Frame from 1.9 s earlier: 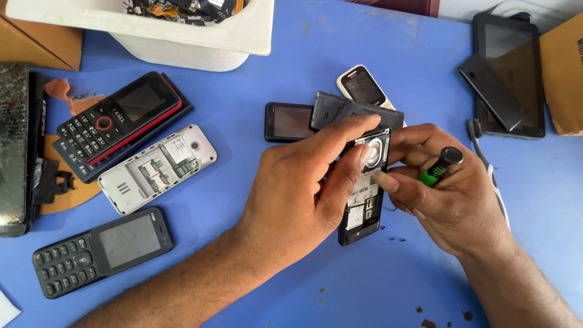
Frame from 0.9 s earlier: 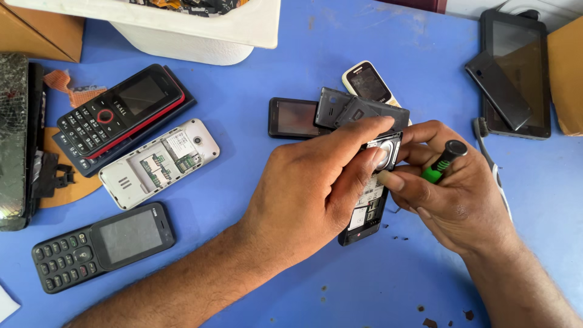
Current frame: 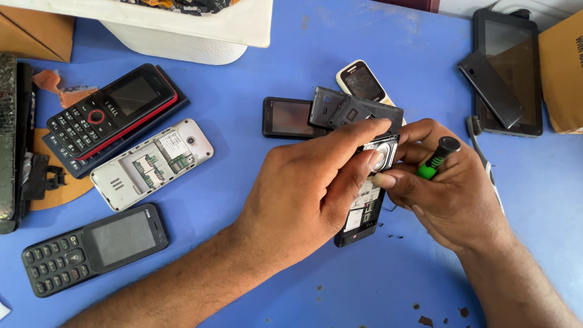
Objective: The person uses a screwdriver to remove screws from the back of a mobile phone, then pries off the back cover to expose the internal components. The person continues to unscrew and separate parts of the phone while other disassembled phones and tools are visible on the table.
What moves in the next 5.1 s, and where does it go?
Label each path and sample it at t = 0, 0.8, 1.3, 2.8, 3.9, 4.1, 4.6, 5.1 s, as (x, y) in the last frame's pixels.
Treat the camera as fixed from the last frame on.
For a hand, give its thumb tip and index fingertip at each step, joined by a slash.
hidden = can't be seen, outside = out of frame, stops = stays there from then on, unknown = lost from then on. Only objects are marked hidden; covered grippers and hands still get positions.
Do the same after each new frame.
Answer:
black keypad phone with open back: (367, 190) (366, 190) (362, 188) (335, 199) (335, 196) (336, 197) (332, 198) (333, 192)
green and black screwdriver: (426, 171) (427, 171) (440, 163) (429, 166) (419, 156) (422, 153) (416, 163) (430, 162)
left hand: (376, 161)/(381, 123) (374, 157)/(382, 122) (367, 147)/(376, 120) (340, 147)/(332, 138) (331, 149)/(330, 133) (332, 150)/(328, 139) (328, 148)/(319, 163) (325, 146)/(329, 130)
right hand: (387, 176)/(389, 147) (385, 175)/(390, 150) (424, 144)/(403, 142) (383, 178)/(398, 154) (374, 165)/(389, 150) (376, 162)/(390, 149) (368, 169)/(384, 154) (376, 164)/(400, 146)

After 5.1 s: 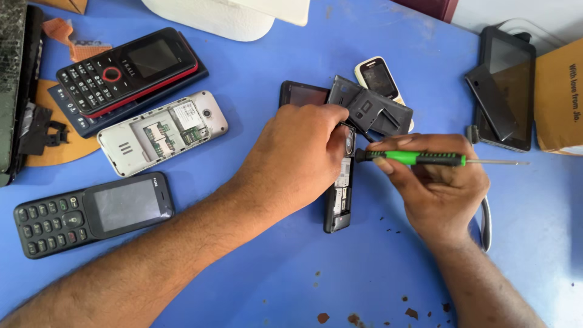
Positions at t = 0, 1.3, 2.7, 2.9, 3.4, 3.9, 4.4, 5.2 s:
black keypad phone with open back: (342, 179) (340, 183) (355, 184) (354, 183) (356, 189) stops
green and black screwdriver: (437, 159) (464, 141) (426, 155) (423, 156) (427, 159) stops
left hand: (341, 134)/(344, 120) (345, 139)/(357, 135) (366, 169)/(378, 133) (363, 168)/(376, 132) (363, 175)/(368, 142) (368, 178)/(372, 144) (367, 177)/(372, 144) (360, 177)/(371, 144)
right hand: (385, 157)/(411, 142) (426, 145)/(423, 139) (377, 158)/(383, 153) (375, 158)/(381, 155) (376, 160)/(382, 157) stops

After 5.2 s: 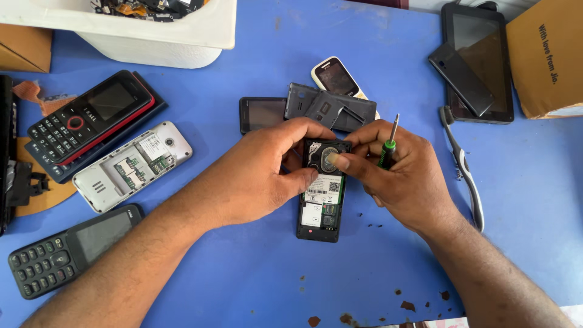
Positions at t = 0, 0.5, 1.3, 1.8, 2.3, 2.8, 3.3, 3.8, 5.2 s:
black keypad phone with open back: (324, 190) (323, 189) (322, 190) (320, 192) (312, 199) (297, 211) (316, 183) (337, 177) (331, 181)
green and black screwdriver: (389, 149) (388, 150) (385, 151) (382, 151) (406, 112) (477, 118) (395, 161) (422, 153) (430, 153)
left hand: (321, 176)/(330, 142) (319, 176)/(329, 140) (316, 174)/(331, 139) (318, 175)/(330, 143) (310, 186)/(327, 156) (310, 196)/(314, 156) (324, 176)/(325, 142) (333, 198)/(344, 158) (330, 181)/(328, 175)
right hand: (338, 159)/(348, 154) (338, 159)/(347, 154) (337, 160)/(345, 155) (336, 161)/(345, 156) (400, 112)/(377, 84) (546, 121)/(431, 146) (352, 160)/(356, 132) (376, 151)/(380, 131) (392, 131)/(385, 116)

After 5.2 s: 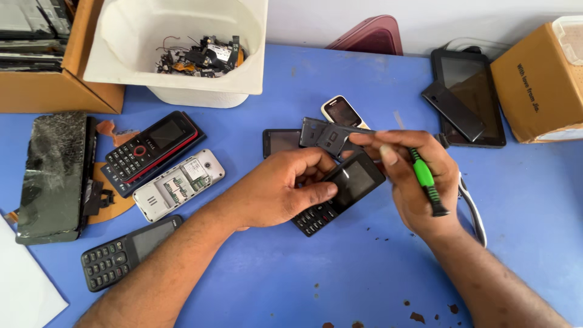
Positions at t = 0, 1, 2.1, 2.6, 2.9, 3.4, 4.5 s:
black keypad phone with open back: (339, 193) (318, 169) (318, 166) (320, 162) stops
green and black screwdriver: (420, 167) (424, 126) (411, 135) stops
grey and white toothbrush: (465, 191) (465, 191) (465, 191) (488, 171) (560, 177) (497, 200) (513, 196)
left hand: (338, 193)/(336, 189) (319, 143)/(349, 156) (305, 122)/(339, 157) (307, 121)/(341, 147) (309, 121)/(341, 146) (310, 122)/(339, 144) (316, 124)/(343, 144)
right hand: (386, 150)/(379, 138) (437, 138)/(411, 94) (519, 116)/(522, 98) (488, 177)/(489, 167) (537, 173)/(542, 163) (495, 212)/(502, 160) (508, 200)/(506, 163)

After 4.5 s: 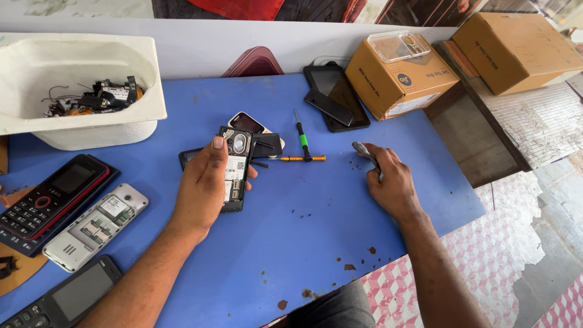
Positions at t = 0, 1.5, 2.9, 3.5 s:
grey and white toothbrush: (376, 164) (376, 179) (369, 182) (367, 183)
right hand: (376, 169)/(366, 143) (378, 178)/(368, 167) (372, 186)/(356, 164) (370, 188)/(352, 166)

